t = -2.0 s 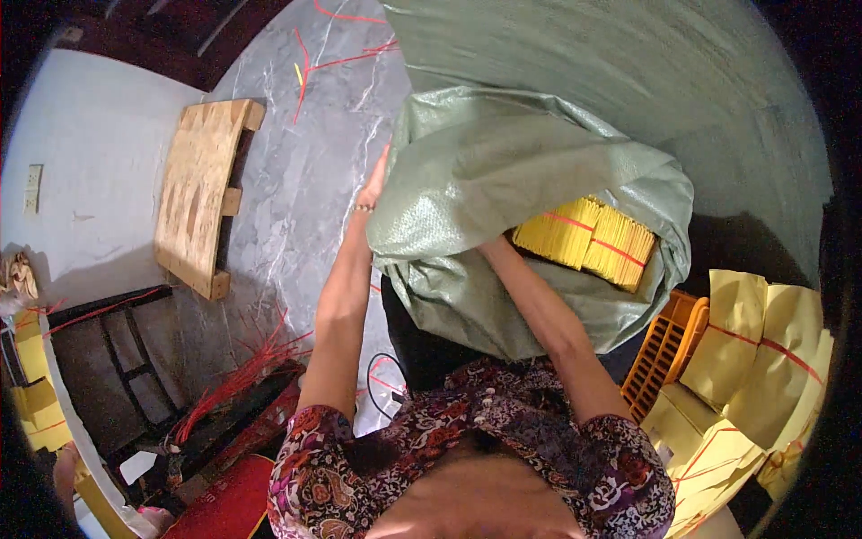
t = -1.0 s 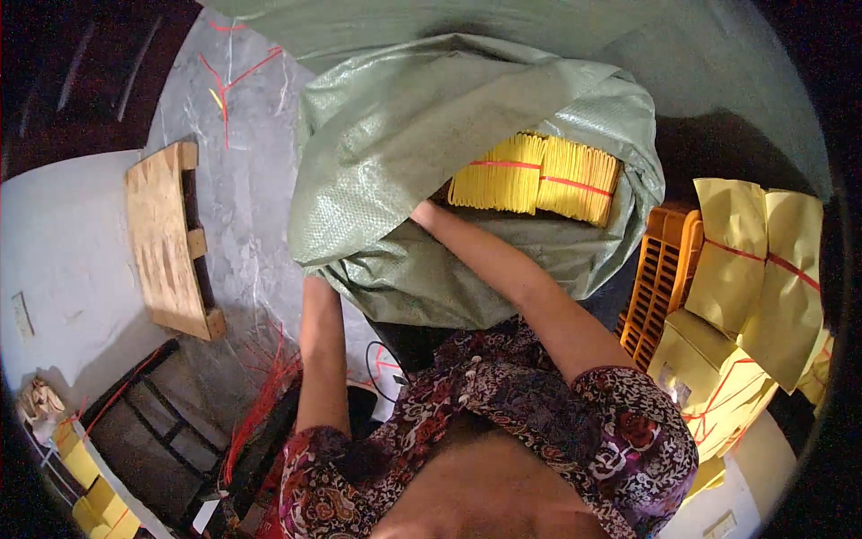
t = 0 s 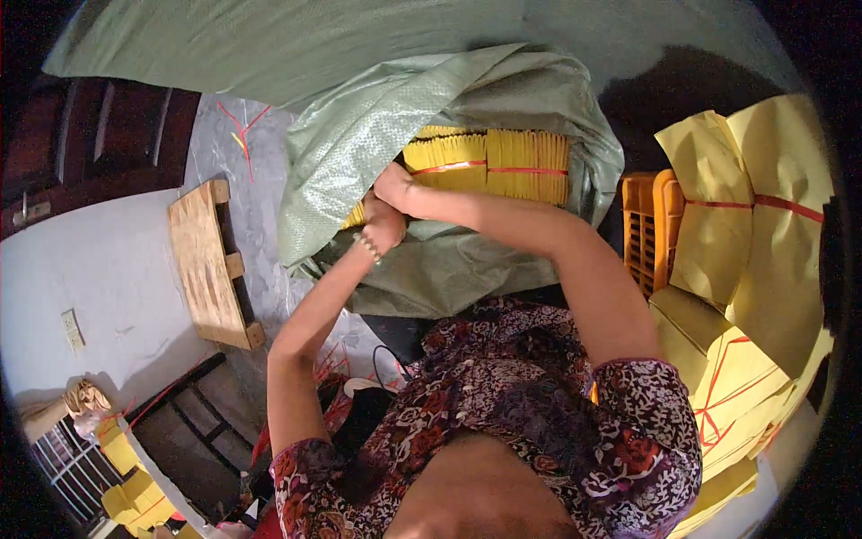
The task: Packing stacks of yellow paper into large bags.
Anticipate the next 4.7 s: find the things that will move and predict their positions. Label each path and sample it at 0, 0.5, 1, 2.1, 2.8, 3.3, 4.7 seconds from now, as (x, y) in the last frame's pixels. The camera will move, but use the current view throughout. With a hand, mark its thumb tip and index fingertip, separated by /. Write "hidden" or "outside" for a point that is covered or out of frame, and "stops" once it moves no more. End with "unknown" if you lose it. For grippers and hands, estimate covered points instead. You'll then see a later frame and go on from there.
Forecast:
left hand: (399, 212)/(398, 199) (380, 207)/(379, 188) (393, 210)/(394, 200) (512, 267)/(505, 224) unknown
right hand: (393, 180)/(383, 168) (458, 218)/(458, 215) (375, 207)/(366, 198) (618, 235)/(603, 207) unknown

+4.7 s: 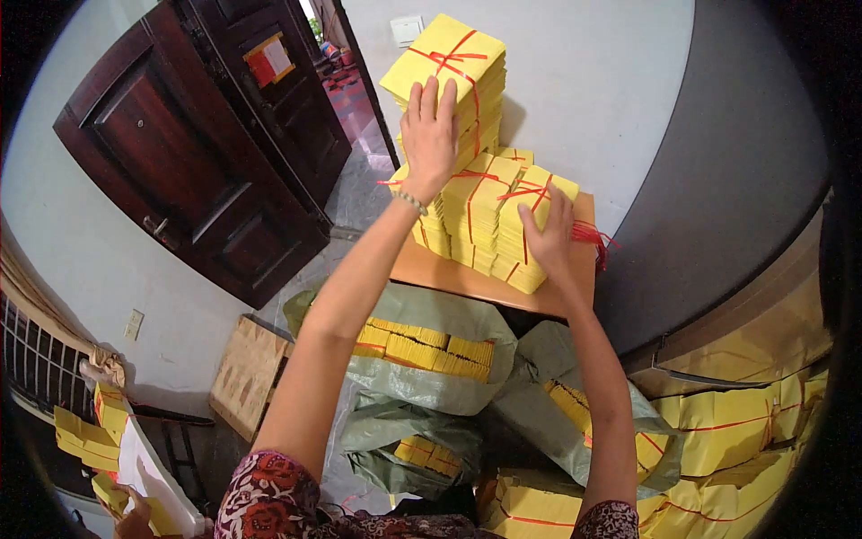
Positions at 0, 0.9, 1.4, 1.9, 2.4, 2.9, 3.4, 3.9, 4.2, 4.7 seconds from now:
yellow paper bundle tied with red string: (447, 78) (433, 270) (425, 436) (407, 496) (391, 470) (397, 454) (392, 449) (401, 449) (402, 448) (408, 452)
left hand: (452, 119)/(453, 82) (349, 282)/(375, 242) (366, 430)/(381, 412) (379, 484)/(372, 472) (370, 463)/(364, 455) (385, 444)/(379, 435) (380, 440)/(386, 435) (376, 446)/(388, 444) (370, 441)/(381, 436) (381, 445)/(386, 441)
right hand: (523, 209)/(550, 184) (474, 295)/(497, 256) (443, 455)/(462, 431) (420, 493)/(429, 487) (400, 464)/(409, 463) (412, 450)/(414, 452) (383, 442)/(384, 435) (379, 455)/(380, 435) (375, 457)/(380, 439) (376, 465)/(378, 445)

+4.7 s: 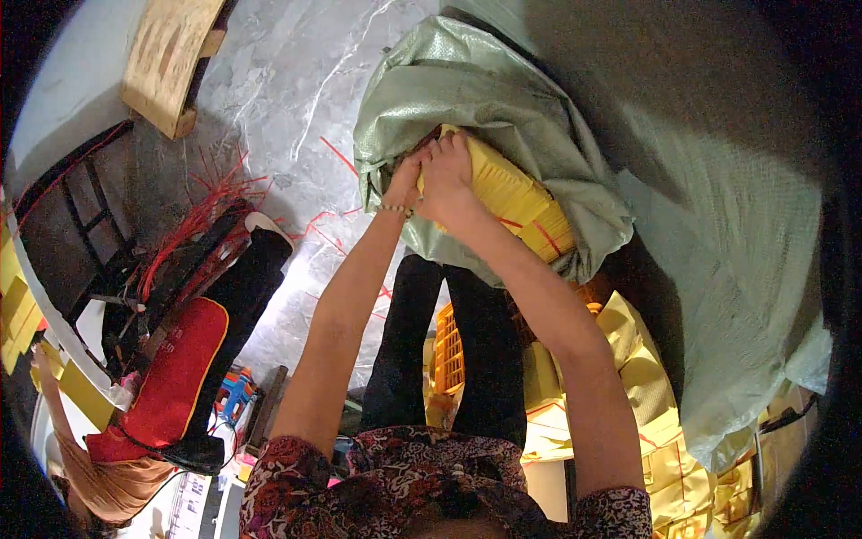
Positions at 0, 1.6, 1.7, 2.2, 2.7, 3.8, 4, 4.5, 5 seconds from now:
green woven sack: (492, 124) (492, 124) (492, 124) (492, 124) (492, 124) (492, 124) (492, 124) (502, 151) (509, 153)
yellow paper bundle tied with red string: (482, 179) (465, 164) (454, 159) (454, 168) (465, 167) (467, 176) (467, 172) (475, 181) (482, 173)
left hand: (431, 148)/(438, 137) (404, 138)/(427, 130) (398, 137)/(421, 128) (402, 149)/(427, 134) (414, 144)/(441, 134) (430, 159)/(440, 152) (422, 158)/(429, 150) (444, 166)/(431, 145) (436, 167)/(425, 153)
right hand: (421, 201)/(430, 151) (455, 135)/(488, 108) (455, 136)/(489, 107) (488, 174)/(513, 161) (510, 153)/(526, 138) (438, 124)/(447, 108) (447, 129)/(463, 111) (462, 142)/(484, 126) (494, 175)/(529, 176)

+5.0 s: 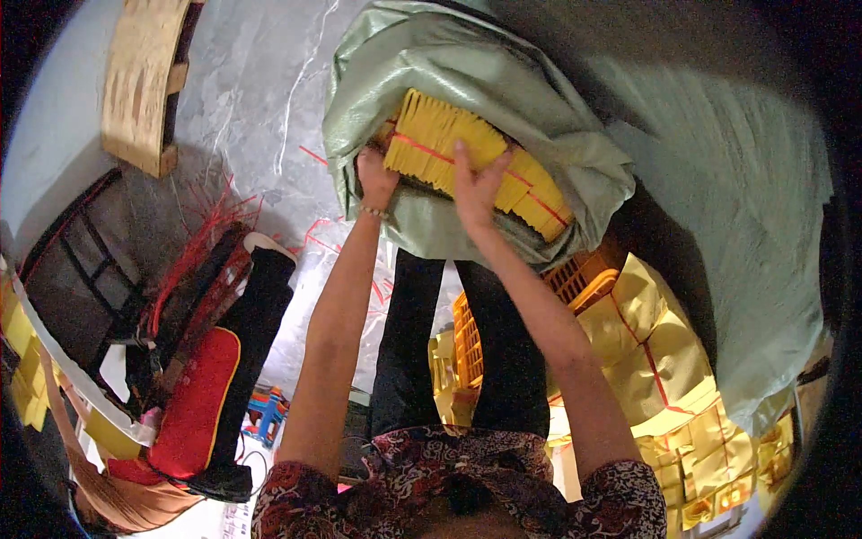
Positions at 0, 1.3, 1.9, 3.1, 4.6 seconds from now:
yellow paper bundle tied with red string: (444, 146) (413, 140) (412, 139) (426, 141) (423, 147)
left hand: (399, 151)/(385, 139) (461, 163)/(403, 95) (442, 157)/(390, 90) (464, 163)/(415, 104) (387, 124)/(374, 133)
right hand: (457, 145)/(498, 138) (464, 164)/(457, 140) (460, 165)/(456, 144) (465, 174)/(465, 152) (412, 140)/(421, 127)

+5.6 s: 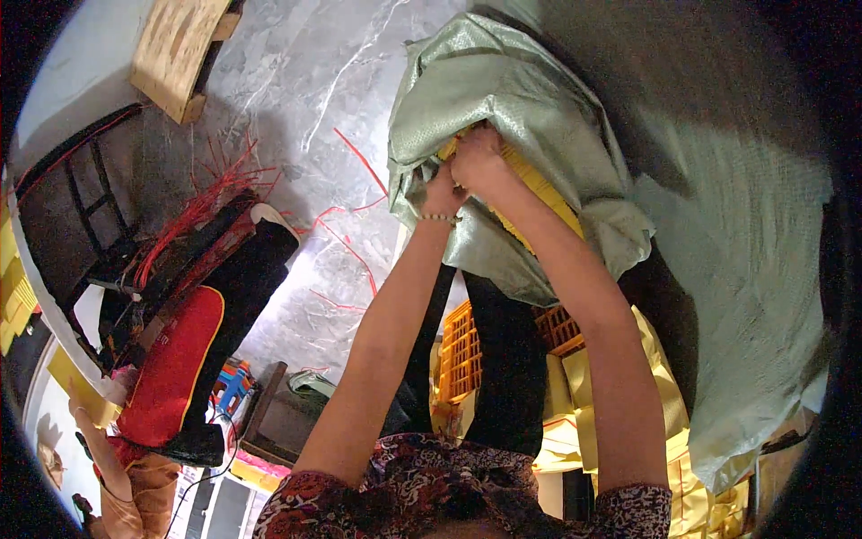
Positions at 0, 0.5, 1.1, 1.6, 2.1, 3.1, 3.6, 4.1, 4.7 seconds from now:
green woven sack: (516, 148) (539, 160) (529, 166) (545, 176) stops
yellow paper bundle tied with red string: (471, 151) (497, 163) (494, 181) (507, 173) (501, 174) (503, 178) (498, 177) (497, 171) (494, 170)
left hand: (464, 162)/(463, 154) (472, 163)/(467, 166) (469, 166)/(459, 160) (532, 191)/(495, 135) (512, 196)/(508, 133) (534, 193)/(530, 155) (538, 202)/(538, 159) (538, 204)/(540, 162) (511, 185)/(503, 154)
right hand: (456, 167)/(466, 155) (475, 173)/(482, 155) (513, 188)/(519, 185) (532, 178)/(538, 167) (522, 199)/(527, 163) (535, 214)/(537, 199) (526, 224)/(533, 205) (536, 220)/(545, 203) (512, 159)/(520, 140)

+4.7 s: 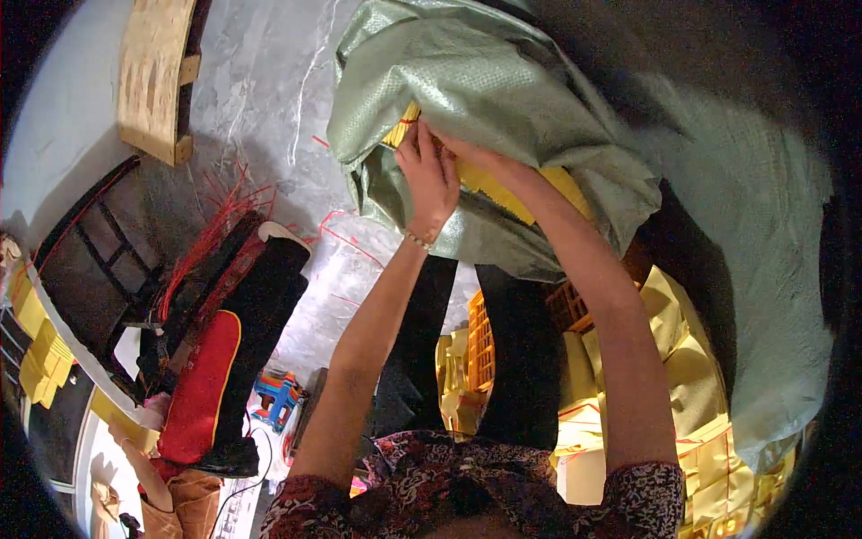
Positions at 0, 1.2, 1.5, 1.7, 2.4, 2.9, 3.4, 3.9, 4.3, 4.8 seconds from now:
green woven sack: (488, 132) (482, 131) (483, 133) (474, 130) (455, 130) (475, 127) (475, 130) (483, 133) (486, 139) (513, 153)
yellow paper bundle tied with red string: (424, 141) (420, 141) (416, 143) (406, 144) (408, 152) (413, 146) (405, 137) (422, 140) (462, 150) (462, 150)
left hand: (443, 152)/(421, 122) (394, 126)/(390, 133) (390, 128)/(383, 133) (389, 132)/(380, 137) (387, 116)/(379, 106) (401, 133)/(393, 111) (395, 147)/(385, 113) (401, 142)/(391, 120) (362, 129)/(315, 93) (301, 84)/(291, 73)
right hand: (446, 123)/(448, 100) (427, 164)/(409, 121) (420, 168)/(400, 127) (416, 164)/(400, 122) (402, 114)/(407, 94) (427, 145)/(442, 123) (402, 143)/(409, 122) (437, 140)/(440, 124) (588, 236)/(621, 244) (621, 241)/(622, 231)

